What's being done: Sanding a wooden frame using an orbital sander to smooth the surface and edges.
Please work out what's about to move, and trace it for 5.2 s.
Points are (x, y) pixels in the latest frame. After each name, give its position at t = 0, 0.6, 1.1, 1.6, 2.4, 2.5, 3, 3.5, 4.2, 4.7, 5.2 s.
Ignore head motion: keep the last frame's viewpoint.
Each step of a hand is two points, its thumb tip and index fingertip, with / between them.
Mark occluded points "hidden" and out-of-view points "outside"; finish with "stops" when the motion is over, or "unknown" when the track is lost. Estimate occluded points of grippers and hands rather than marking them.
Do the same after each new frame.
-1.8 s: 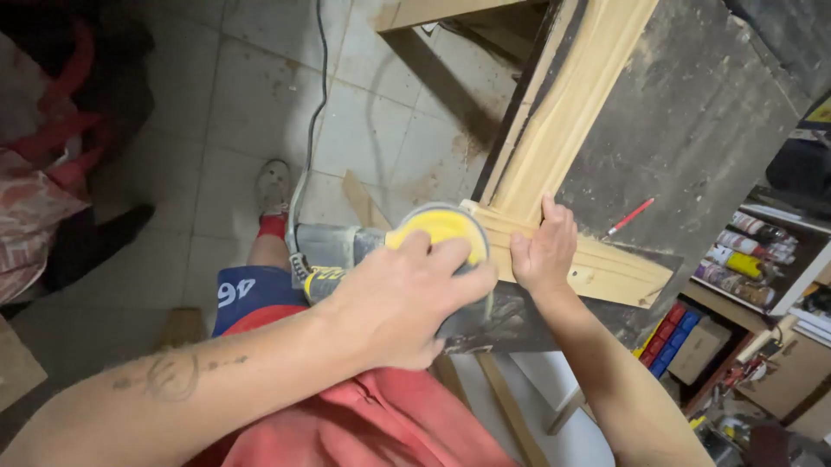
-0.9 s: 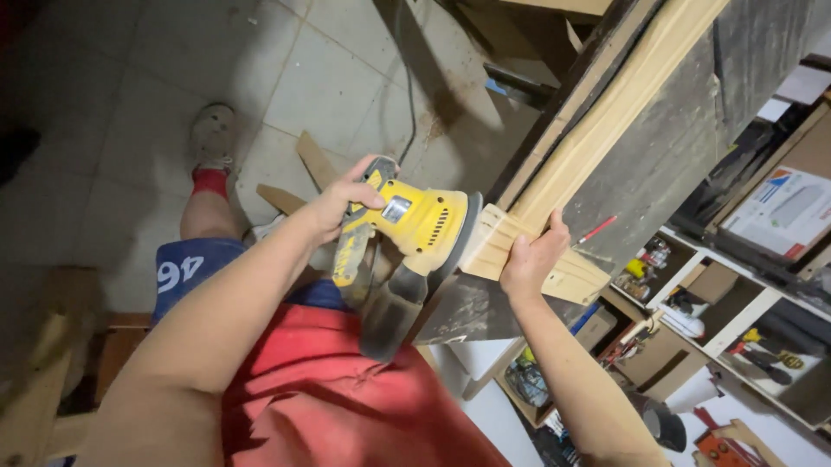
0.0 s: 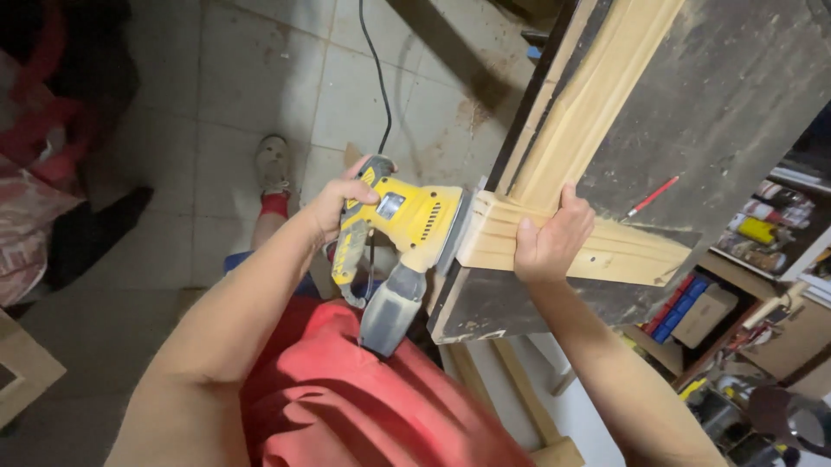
yellow orbital sander: (403, 227) (405, 219) (406, 215) (452, 254) (481, 258) (483, 253) (492, 254) (494, 255) (473, 242) (448, 256) (452, 234)
left hand: (379, 202)/(395, 167) (379, 195)/(397, 161) (382, 192)/(397, 160) (418, 307)/(445, 228) (455, 337)/(522, 270) (453, 342)/(520, 278) (472, 334)/(535, 281) (474, 347)/(544, 296) (439, 331)/(495, 274) (420, 332)/(450, 274) (410, 299)/(450, 224)
right hand: (523, 219)/(567, 182) (526, 220)/(566, 184) (524, 222)/(564, 185) (526, 211)/(561, 183) (527, 210)/(556, 181) (524, 210)/(554, 181) (533, 209)/(564, 178) (535, 211)/(566, 181) (543, 210)/(570, 178) stops

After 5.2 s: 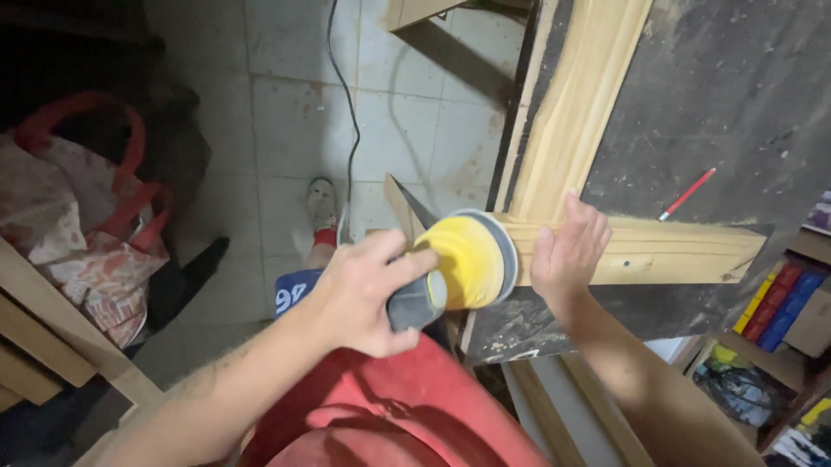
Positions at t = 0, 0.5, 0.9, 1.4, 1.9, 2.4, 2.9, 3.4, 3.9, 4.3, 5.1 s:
yellow orbital sander: (444, 269) (429, 283) (371, 292) (416, 297) (413, 288) (416, 298) (410, 289) (416, 258) (486, 312) (497, 323) (517, 323)
left hand: (412, 333)/(438, 261) (403, 331)/(414, 265) (359, 309)/(327, 245) (388, 300)/(380, 255) (380, 288)/(373, 247) (393, 292)/(390, 250) (377, 291)/(391, 270) (390, 246)/(389, 199) (474, 385)/(534, 324) (487, 391)/(535, 321) (503, 395)/(558, 334)

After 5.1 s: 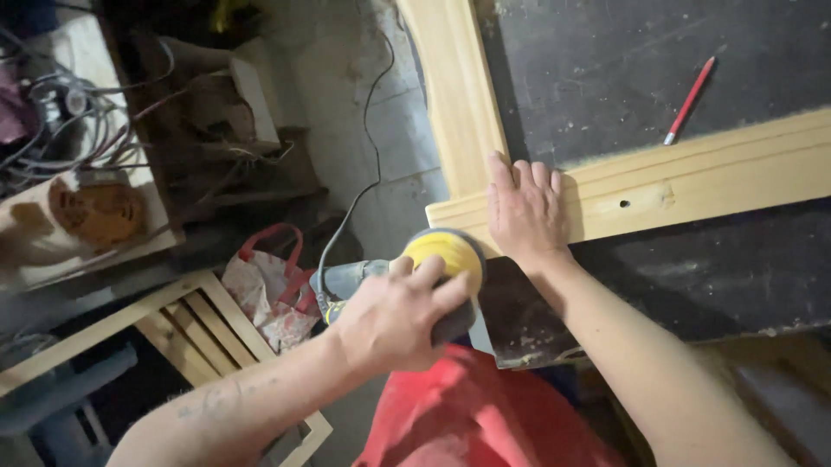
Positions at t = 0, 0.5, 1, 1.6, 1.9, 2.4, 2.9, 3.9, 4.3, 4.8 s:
yellow orbital sander: (418, 272) (400, 234) (400, 225) (386, 270) (327, 234) (367, 192) (386, 195) (411, 251) (437, 255) (413, 250)
pine wooden frame: (474, 189) (471, 184) (473, 180) (474, 186) (480, 188) (489, 191) (485, 189) (493, 185) (489, 183) (490, 179)
left hand: (431, 347)/(473, 280) (426, 296)/(458, 234) (417, 279)/(444, 214) (394, 339)/(434, 303) (319, 259)/(319, 206) (361, 179)/(388, 149) (377, 175)/(403, 152) (390, 229)/(417, 221) (411, 237)/(436, 237) (387, 248)/(392, 211)
right hand: (490, 190)/(494, 157) (493, 175)/(493, 151) (506, 173)/(493, 150) (500, 182)/(499, 154) (506, 183)/(504, 157) (507, 184)/(511, 158) (504, 183)/(509, 155) (507, 182)/(512, 152) (504, 179)/(504, 151) (502, 177)/(504, 148)

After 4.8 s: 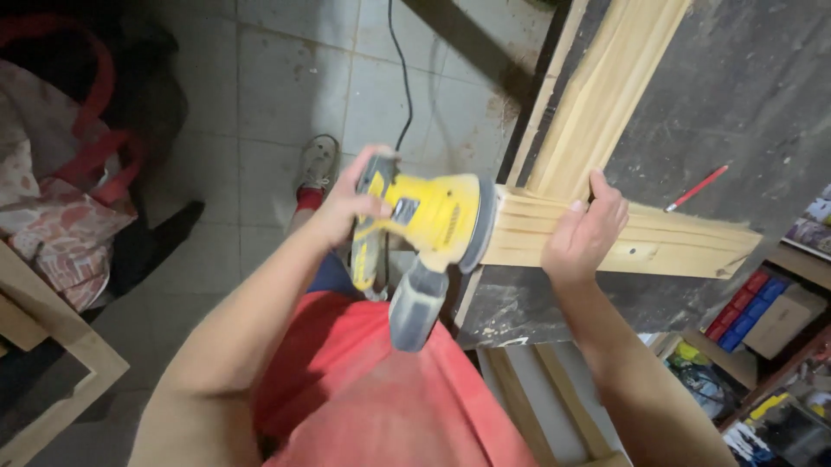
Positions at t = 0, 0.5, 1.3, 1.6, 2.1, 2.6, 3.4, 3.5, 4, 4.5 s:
yellow orbital sander: (422, 226) (423, 269) (447, 265) (455, 283) (470, 265) (471, 290) (423, 224) (417, 234) (371, 245) (380, 270)
pine wooden frame: (558, 193) (557, 194) (554, 188) (554, 189) (550, 182) (551, 186) (558, 187) (556, 187) (529, 173) (525, 174)
left hand: (390, 213)/(395, 156) (397, 288)/(386, 209) (431, 304)/(425, 223) (443, 351)/(468, 264) (506, 329)/(545, 275) (490, 365)/(551, 308) (394, 219)/(393, 153) (385, 223)/(388, 167) (325, 243)/(344, 210) (336, 275)/(353, 253)
right hand: (582, 204)/(594, 172) (580, 203)/(592, 172) (573, 203)/(587, 172) (573, 202)/(587, 170) (564, 200)/(585, 169) (569, 199)/(587, 170) (578, 201)/(591, 170) (577, 202)/(590, 171) (542, 188)/(561, 161) (543, 189)/(564, 162)

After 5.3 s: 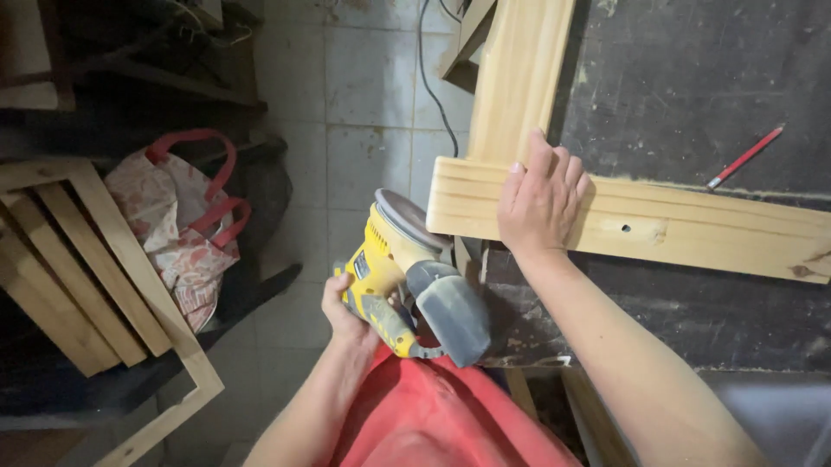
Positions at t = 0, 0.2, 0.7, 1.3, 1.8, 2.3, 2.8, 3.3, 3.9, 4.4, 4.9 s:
yellow orbital sander: (393, 266) (382, 259) (373, 203) (431, 175) (638, 240) (504, 219) (648, 225) (491, 243) (614, 225) (541, 236) (726, 251)
pine wooden frame: (500, 158) (501, 158) (502, 160) (513, 155) (501, 145) (487, 135) (521, 107) (495, 156) (524, 136) (527, 143) (519, 145)
left hand: (349, 272)/(375, 267) (338, 256)/(361, 250) (339, 182)/(347, 149) (434, 245)/(503, 162) (638, 275)/(718, 234) (484, 261)/(537, 172) (658, 264)/(739, 214) (471, 275)/(533, 216) (624, 261)/(700, 247) (540, 278)/(604, 241) (749, 290)/(821, 257)
right hand: (517, 169)/(533, 138) (518, 168)/(534, 134) (519, 168)/(534, 136) (627, 194)/(660, 159) (677, 218)/(691, 184) (659, 212)/(683, 185) (711, 228)/(711, 205) (683, 225)/(690, 197) (702, 228)/(712, 198) (750, 265)/(795, 240) (738, 318)/(753, 312)

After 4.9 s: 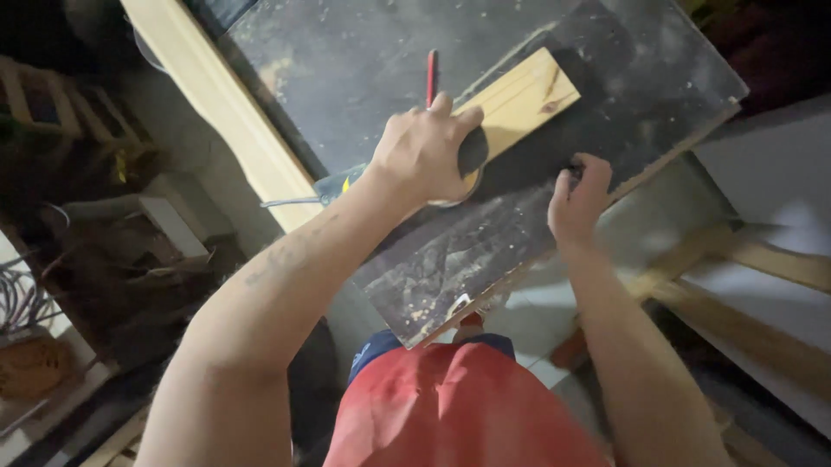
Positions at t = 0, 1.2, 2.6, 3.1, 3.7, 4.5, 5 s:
yellow orbital sander: (422, 166) (394, 220) (200, 231) (189, 212) (195, 220) (189, 223) (197, 228)
pine wooden frame: (296, 195) (296, 195) (303, 219) (293, 222) (291, 224) (289, 225) (282, 230)
left hand: (464, 172)/(481, 116) (418, 240)/(408, 182) (216, 261)/(175, 222) (204, 234)/(167, 194) (216, 244)/(180, 201) (209, 236)/(173, 194) (215, 240)/(184, 202)
right hand: (574, 170)/(579, 157) (558, 168)/(569, 166) (339, 197)/(334, 171) (330, 195)/(327, 167) (327, 194)/(326, 165) (322, 191)/(323, 165) (311, 192)/(316, 164)

